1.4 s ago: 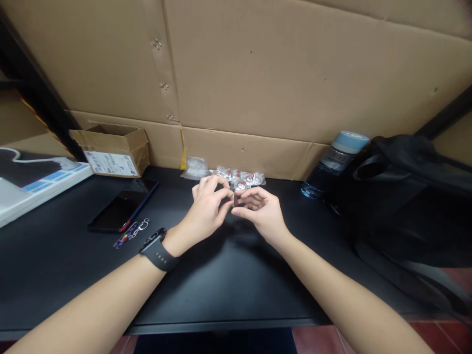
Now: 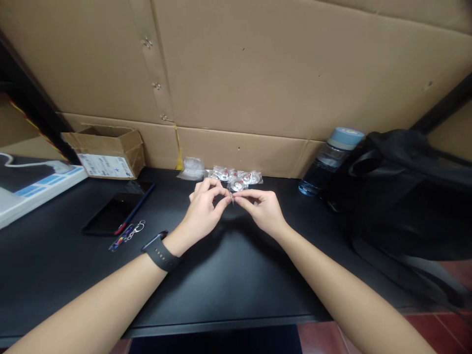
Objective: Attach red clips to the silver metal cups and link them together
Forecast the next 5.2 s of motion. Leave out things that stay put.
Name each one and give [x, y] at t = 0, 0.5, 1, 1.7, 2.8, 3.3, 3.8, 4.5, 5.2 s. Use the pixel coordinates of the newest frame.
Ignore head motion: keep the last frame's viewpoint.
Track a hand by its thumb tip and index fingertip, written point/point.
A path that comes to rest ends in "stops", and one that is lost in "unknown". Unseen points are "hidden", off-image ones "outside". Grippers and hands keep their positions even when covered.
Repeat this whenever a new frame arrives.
silver metal cup: [232, 200] [233, 200] [236, 201] [233, 203] [232, 205] [224, 199] [233, 211] [235, 215] [234, 226]
red clip: hidden hidden [229, 199] [227, 204] [226, 207] [233, 200] [237, 207] [234, 208] [237, 222]
left hand: [230, 196]/[230, 199] [230, 197]/[229, 199] [231, 208]/[233, 180] [234, 213]/[237, 193] [234, 215]/[238, 200] [234, 211]/[233, 193] [234, 210]/[238, 196] [237, 211]/[239, 210] [224, 197]/[225, 199]
right hand: [235, 199]/[233, 196] [238, 200]/[233, 202] [241, 201]/[238, 204] [240, 207]/[239, 210] [240, 206]/[239, 207] [242, 202]/[242, 204] [243, 204]/[243, 205] [252, 197]/[244, 193] [259, 197]/[253, 192]

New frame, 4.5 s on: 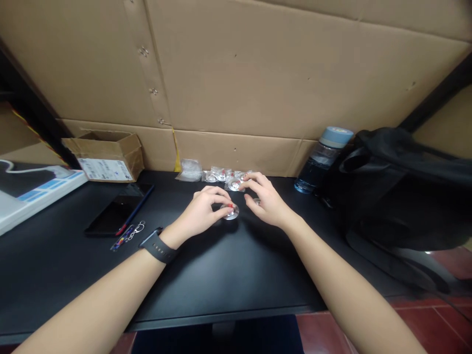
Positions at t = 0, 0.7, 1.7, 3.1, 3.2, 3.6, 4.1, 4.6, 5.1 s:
silver metal cup: [232, 212] [231, 223] stops
red clip: [231, 206] [234, 221] stops
silver metal cup: [257, 203] [257, 203] [257, 203] [256, 206] [256, 205] [256, 205] [255, 201] [226, 204] [230, 201]
left hand: [234, 209]/[236, 208] [221, 196]/[223, 198] [201, 200]/[202, 199] [214, 199]/[211, 201] [215, 201]/[211, 202] [218, 201]/[216, 199] [218, 198]/[217, 201] [234, 202]/[237, 203] [236, 202]/[238, 201]
right hand: [248, 196]/[240, 191] [255, 195]/[249, 191] [262, 210]/[253, 203] [260, 210]/[252, 203] [259, 209]/[252, 202] [261, 212]/[253, 204] [257, 208]/[250, 198] [235, 212]/[230, 200] [235, 212]/[230, 201]

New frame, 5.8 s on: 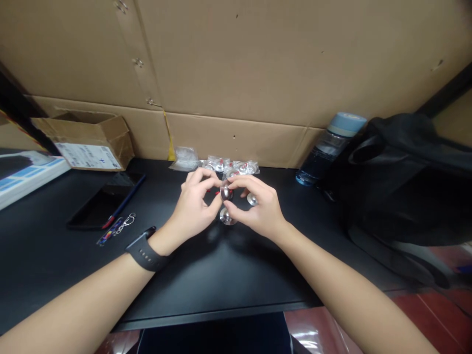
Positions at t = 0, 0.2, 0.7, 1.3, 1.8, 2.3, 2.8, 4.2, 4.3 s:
silver metal cup: [228, 216] [228, 216] [228, 216] [228, 216] [228, 216] [228, 216] [228, 216] [236, 190] [234, 187]
red clip: [233, 215] [233, 215] [233, 215] [233, 215] [233, 215] [233, 215] [233, 215] [240, 188] [239, 185]
silver metal cup: [226, 191] [225, 189] [227, 193] [219, 203] [211, 214] [211, 214] hidden [219, 190] [221, 188]
red clip: [231, 192] [230, 190] [226, 191] [220, 195] [212, 211] [212, 211] hidden [215, 188] [217, 186]
small clear plastic bag: hidden hidden hidden hidden [187, 157] [187, 158] [239, 187] hidden hidden
left hand: [223, 192]/[225, 193] [221, 192]/[224, 190] [223, 187]/[224, 186] [222, 199]/[219, 201] [199, 178]/[197, 179] [188, 178]/[187, 166] [224, 207]/[236, 198] [216, 188]/[215, 193] [219, 186]/[218, 192]
right hand: [230, 204]/[228, 193] [227, 203]/[229, 192] [234, 193]/[233, 196] [234, 200]/[230, 195] [242, 193]/[237, 193] [244, 192]/[239, 190] [255, 183]/[249, 180] [241, 190]/[239, 194] [240, 188]/[238, 191]

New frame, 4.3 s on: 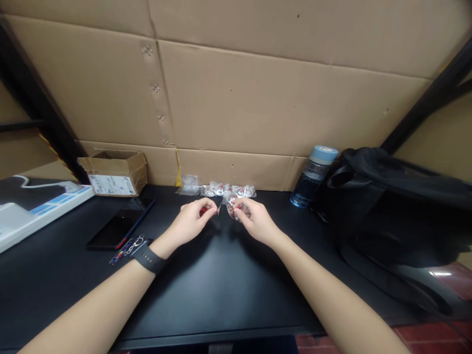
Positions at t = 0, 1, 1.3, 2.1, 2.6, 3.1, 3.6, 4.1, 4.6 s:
silver metal cup: [230, 209] [240, 215] [244, 212] [251, 216] [247, 220] [247, 226] [249, 226] [245, 226] [241, 227]
red clip: [235, 207] [244, 216] [247, 213] [254, 217] [250, 220] [250, 225] [251, 225] hidden hidden
silver metal cup: [219, 210] [237, 215] [241, 211] [249, 216] [244, 221] [245, 227] [246, 227] [243, 227] [239, 230]
small clear plastic bag: hidden [231, 206] [233, 204] [232, 212] [229, 214] [226, 215] [231, 216] stops
left hand: [218, 208]/[217, 214] [223, 217]/[228, 205] [230, 225]/[234, 211] [226, 225]/[232, 219] [232, 237]/[227, 236] [232, 246]/[239, 235] [229, 250]/[240, 237] [227, 256]/[241, 240] [226, 263]/[240, 244]
right hand: [235, 210]/[233, 213] [237, 230]/[229, 209] [243, 227]/[236, 207] [250, 230]/[243, 212] [245, 237]/[238, 218] [245, 243]/[240, 225] [246, 241]/[243, 227] [244, 238]/[239, 226] [246, 235]/[240, 219]

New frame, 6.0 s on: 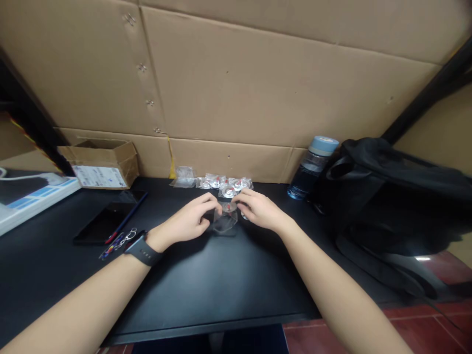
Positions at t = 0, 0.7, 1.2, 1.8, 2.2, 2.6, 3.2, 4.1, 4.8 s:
silver metal cup: [228, 209] [225, 210] [226, 211] [224, 211] [224, 211] [224, 208] [224, 208] [237, 196] [246, 190]
silver metal cup: [226, 211] [224, 211] [225, 212] [222, 212] [223, 212] [222, 209] [223, 209] [236, 197] [245, 191]
small clear plastic bag: [224, 219] [224, 209] [225, 210] [223, 211] [223, 211] [223, 208] [224, 208] [235, 197] [245, 190]
left hand: [206, 219]/[222, 218] [215, 208]/[212, 216] [216, 210]/[223, 209] [214, 216]/[222, 209] [213, 212]/[221, 199] [214, 212]/[215, 196] [214, 211]/[215, 197] [215, 213]/[218, 199] [193, 196]/[195, 192]
right hand: [239, 208]/[231, 205] [233, 212]/[234, 214] [236, 209]/[228, 206] [232, 214]/[226, 208] [234, 216]/[225, 204] [235, 214]/[230, 202] [233, 216]/[228, 205] [245, 200]/[245, 190] [254, 197]/[251, 193]

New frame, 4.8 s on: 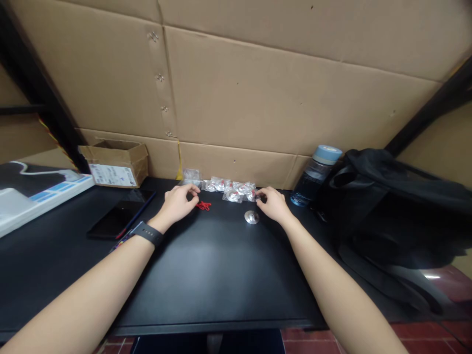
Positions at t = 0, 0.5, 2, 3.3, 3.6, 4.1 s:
silver metal cup: [251, 216] [251, 217] [225, 210] stops
red clip: hidden [204, 205] [219, 206] [223, 206] [224, 205] [227, 208]
left hand: [199, 198]/[200, 195] [206, 206]/[206, 204] [221, 207]/[223, 208] [220, 206]/[221, 209] [221, 204]/[222, 206] [223, 208]/[224, 204]
right hand: [257, 201]/[254, 198] [250, 226]/[245, 214] [226, 221]/[225, 200] [223, 218]/[229, 200] [227, 213]/[230, 199] [229, 212]/[230, 199]

